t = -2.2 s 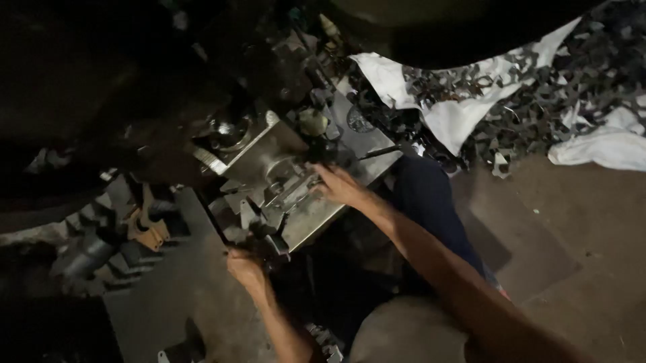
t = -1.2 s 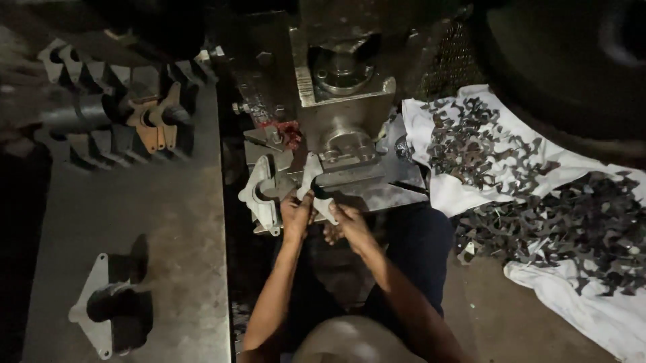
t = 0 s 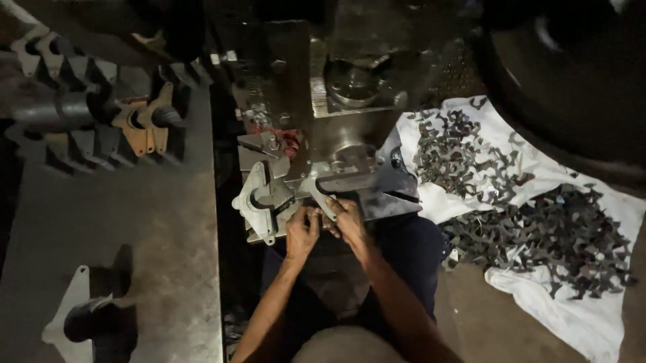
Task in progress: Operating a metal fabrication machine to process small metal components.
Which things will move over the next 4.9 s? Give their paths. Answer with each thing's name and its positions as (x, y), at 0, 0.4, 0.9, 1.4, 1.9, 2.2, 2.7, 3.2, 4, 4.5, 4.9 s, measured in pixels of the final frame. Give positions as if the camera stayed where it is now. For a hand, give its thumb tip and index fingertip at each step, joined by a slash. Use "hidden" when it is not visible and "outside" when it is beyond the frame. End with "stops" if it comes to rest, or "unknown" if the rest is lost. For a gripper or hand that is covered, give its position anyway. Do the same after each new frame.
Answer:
grey notched metal plate: (316, 189) (331, 197) (324, 184) (334, 185) (338, 180) (331, 182) (395, 187) hidden hidden hidden hidden
grey notched metal plate: (249, 203) (249, 203) (249, 203) (249, 203) (249, 203) (253, 200) (261, 199) (309, 196) (320, 193) (328, 194) (334, 188)
left hand: (316, 211)/(312, 213) (314, 214)/(308, 205) (311, 180)/(309, 182) (329, 207)/(333, 205) (312, 203)/(309, 199) (246, 206)/(232, 215) (267, 203)/(260, 205) (302, 184)/(302, 197) (310, 215)/(304, 206) (317, 184)/(318, 185) (331, 208)/(336, 205)
right hand: (329, 197)/(320, 211) (342, 194)/(323, 214) (362, 191)/(352, 184) (345, 200)/(341, 195) (346, 198)/(342, 193) (349, 191)/(361, 168) (389, 184)/(386, 183) (324, 207)/(317, 212) (336, 191)/(327, 194) (368, 194)/(354, 182) (350, 201)/(345, 196)

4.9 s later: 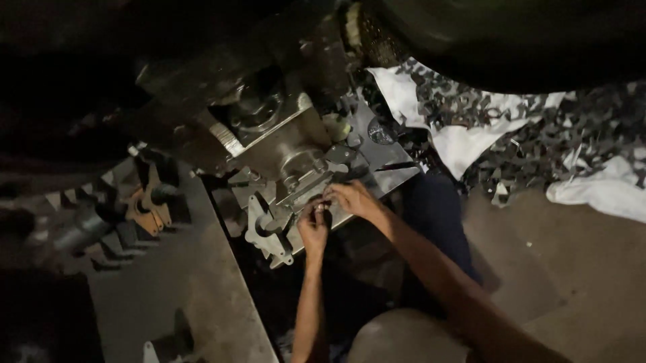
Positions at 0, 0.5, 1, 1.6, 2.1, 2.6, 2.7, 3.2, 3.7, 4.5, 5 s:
grey notched metal plate: (315, 188) (324, 183) (320, 191) (362, 186) hidden hidden hidden hidden hidden hidden hidden
grey notched metal plate: (258, 235) (258, 235) (261, 228) (303, 216) (302, 206) (298, 195) (313, 200) (313, 208) (310, 198) stops
left hand: (321, 206)/(325, 201) (320, 209)/(321, 205) (262, 229)/(256, 244) (297, 221)/(296, 218) (293, 199)/(296, 216) (303, 219)/(299, 221) (307, 220)/(296, 214) (302, 206)/(303, 206) (314, 214)/(317, 206) (319, 217)/(321, 212) (321, 221)/(320, 218)
right hand: (334, 192)/(327, 190) (342, 192)/(331, 191) (335, 180)/(338, 161) (380, 165)/(365, 174) (319, 213)/(317, 221) (316, 197)/(314, 205) (320, 185)/(319, 206) (340, 191)/(325, 191) (330, 200)/(320, 197) (324, 193)/(325, 172) (331, 198)/(323, 193)

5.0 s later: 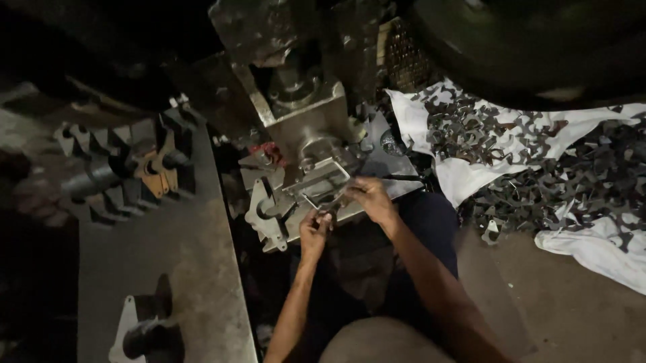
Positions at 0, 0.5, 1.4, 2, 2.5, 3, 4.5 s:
grey notched metal plate: (326, 186) (329, 219) (320, 245) (323, 246) (310, 249) (316, 232) (283, 255)
left hand: (329, 214)/(329, 211) (325, 227)/(320, 212) (313, 250)/(310, 245) (315, 254)/(309, 252) (301, 264)/(295, 254) (308, 250)/(301, 243) outside
right hand: (345, 192)/(338, 186) (340, 216)/(331, 214) (329, 249)/(322, 235) (334, 242)/(323, 235) (350, 236)/(346, 228) outside outside

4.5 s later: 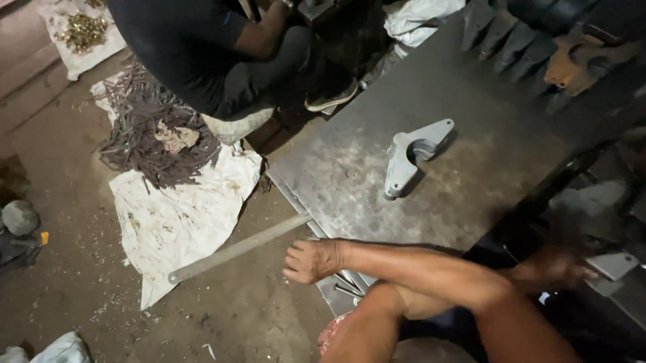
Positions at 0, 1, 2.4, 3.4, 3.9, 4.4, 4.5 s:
grey notched metal plate: (608, 270) (597, 289) (543, 262) (540, 260) (521, 233) (524, 236) (530, 238)
long steel ruler: (240, 248) (467, 176) (611, 350) (580, 314) (608, 308) stops
left hand: (370, 254)/(371, 246) (497, 210)/(496, 206) (563, 248)/(571, 247) (580, 252)/(574, 252) (557, 216)/(553, 217) (563, 219)/(565, 225) (576, 228)/(567, 229)
right hand: (297, 264)/(297, 260) (455, 238)/(447, 232) outside/(597, 349) (570, 317)/(565, 311) (584, 314)/(588, 284) (579, 307)/(574, 275) (578, 307)/(572, 274)

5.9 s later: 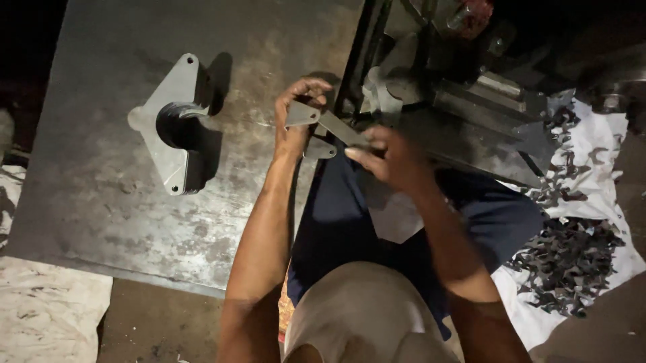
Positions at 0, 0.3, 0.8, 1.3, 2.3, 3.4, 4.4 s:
grey notched metal plate: (306, 127) (301, 128) (310, 114) (302, 121) (312, 132) (316, 130) (320, 125)
long steel ruler: (376, 158) (355, 172) (363, 173) (396, 159) (422, 180) (414, 182) (411, 168)
left hand: (318, 98)/(327, 92) (308, 96)/(314, 87) (292, 107)/(313, 80) (269, 100)/(299, 90) (278, 110)/(320, 105) (280, 107)/(319, 101) (292, 100)/(316, 99)
right hand: (349, 151)/(355, 140) (330, 149)/(329, 148) (335, 144)/(332, 141) (365, 169)/(367, 140) (362, 170)/(352, 146) (351, 178)/(352, 151) (351, 168)/(361, 142)

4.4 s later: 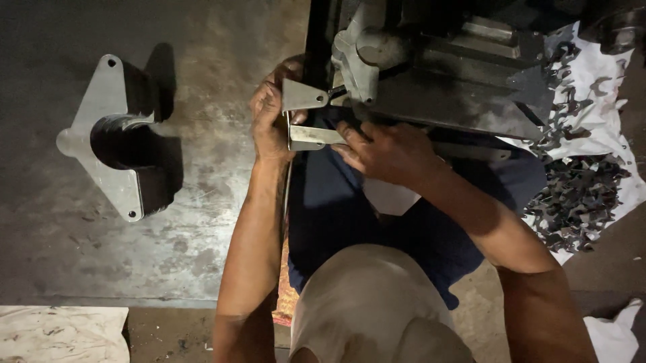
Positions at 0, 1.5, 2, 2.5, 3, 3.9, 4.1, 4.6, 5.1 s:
grey notched metal plate: (299, 111) (301, 115) (301, 114) (303, 114) (303, 114) (310, 120) (305, 139) (309, 106) (307, 91)
long steel ruler: (400, 145) (402, 144) (403, 145) (403, 145) (402, 146) (396, 135) (366, 121) (364, 104) (368, 113)
left hand: (265, 87)/(291, 84) (270, 91)/(298, 82) (271, 91)/(297, 80) (270, 88)/(299, 79) (272, 89)/(300, 84) (284, 89)/(299, 96) (299, 102)/(309, 103) (259, 111)/(283, 84) (297, 108)/(290, 84)
right hand: (338, 153)/(344, 124) (341, 155)/(345, 125) (343, 156)/(346, 125) (343, 154)/(346, 125) (343, 157)/(347, 127) (356, 143)/(366, 105) (343, 131)/(352, 103) (340, 99)/(347, 108) (339, 95)/(343, 105)

